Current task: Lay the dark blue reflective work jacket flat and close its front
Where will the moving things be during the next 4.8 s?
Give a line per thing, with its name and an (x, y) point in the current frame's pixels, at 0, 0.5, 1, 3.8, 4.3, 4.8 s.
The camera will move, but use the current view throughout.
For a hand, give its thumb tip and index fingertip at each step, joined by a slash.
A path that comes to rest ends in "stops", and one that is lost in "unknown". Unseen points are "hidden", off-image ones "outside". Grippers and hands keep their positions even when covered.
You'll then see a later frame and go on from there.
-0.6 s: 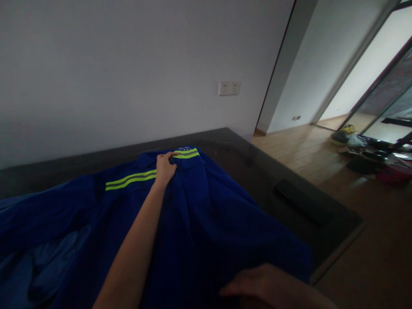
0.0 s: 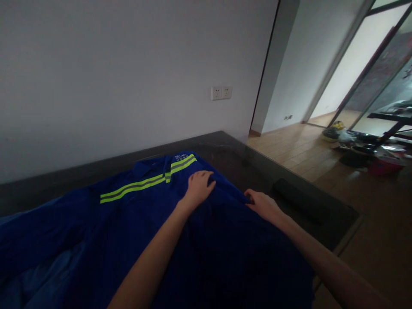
dark blue work jacket with reflective stripes: (177, 239) (177, 233) (180, 230) hidden hidden (190, 244)
left hand: (213, 182)/(212, 173) (229, 195)/(227, 179) (233, 203)/(236, 187) unknown
right hand: (246, 204)/(245, 198) (248, 187)/(253, 187) (265, 120)/(265, 119) unknown

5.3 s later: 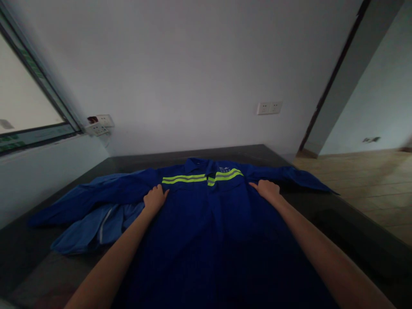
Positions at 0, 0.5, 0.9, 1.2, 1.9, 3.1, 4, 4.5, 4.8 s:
dark blue work jacket with reflective stripes: (215, 230) (208, 230) (207, 228) (209, 227) (206, 225) stops
left hand: (169, 189)/(161, 190) (153, 187)/(149, 191) (179, 187)/(180, 183) (203, 184)/(202, 182) (198, 186)/(196, 184) (198, 183)/(198, 182) stops
right hand: (252, 183)/(261, 188) (259, 183)/(263, 185) (249, 175)/(251, 175) (209, 187)/(209, 185) (213, 162)/(212, 159) (206, 183)/(202, 183) (205, 176)/(203, 174) (203, 180)/(201, 179) (202, 180)/(201, 180)

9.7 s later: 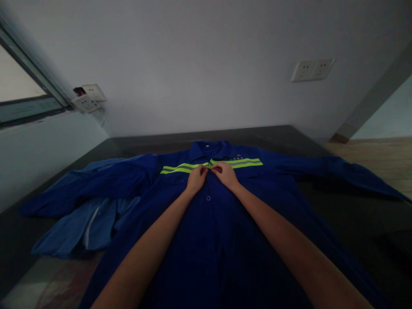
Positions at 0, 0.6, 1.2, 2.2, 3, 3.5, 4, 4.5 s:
dark blue work jacket with reflective stripes: (214, 227) (214, 227) (214, 221) (219, 239) (219, 238) (217, 234) stops
left hand: (206, 170)/(208, 171) (207, 173)/(210, 168) (207, 173)/(205, 164) (205, 213)/(209, 199) (206, 207)/(208, 198) (206, 203)/(208, 198) (210, 201)/(208, 201) (211, 199)/(212, 200)
right hand: (213, 170)/(211, 170) (212, 170)/(211, 166) (214, 171)/(215, 163) (214, 216)/(218, 208) (209, 204)/(212, 204) (214, 210)/(214, 203) (218, 201)/(215, 198) (222, 198)/(215, 193)

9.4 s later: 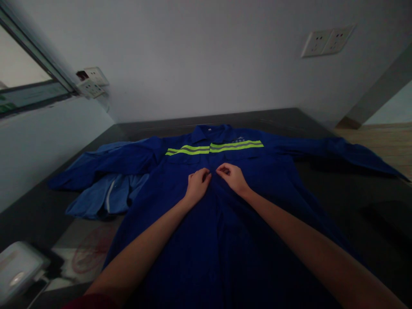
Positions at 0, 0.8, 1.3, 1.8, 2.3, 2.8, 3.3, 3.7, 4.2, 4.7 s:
left hand: (210, 175)/(211, 177) (213, 180)/(210, 168) (209, 183)/(211, 170) (211, 217)/(210, 212) (212, 218)/(208, 216) (213, 217)/(211, 218) (215, 212)/(215, 213) (216, 215)/(214, 217) (214, 213)/(214, 215) (212, 214)/(215, 214)
right hand: (218, 171)/(217, 172) (223, 177)/(220, 166) (228, 184)/(225, 179) (235, 223)/(231, 211) (224, 215)/(215, 206) (223, 213)/(217, 210) (223, 211)/(218, 206) (223, 213)/(215, 209) (223, 211)/(214, 209) (220, 214)/(219, 212)

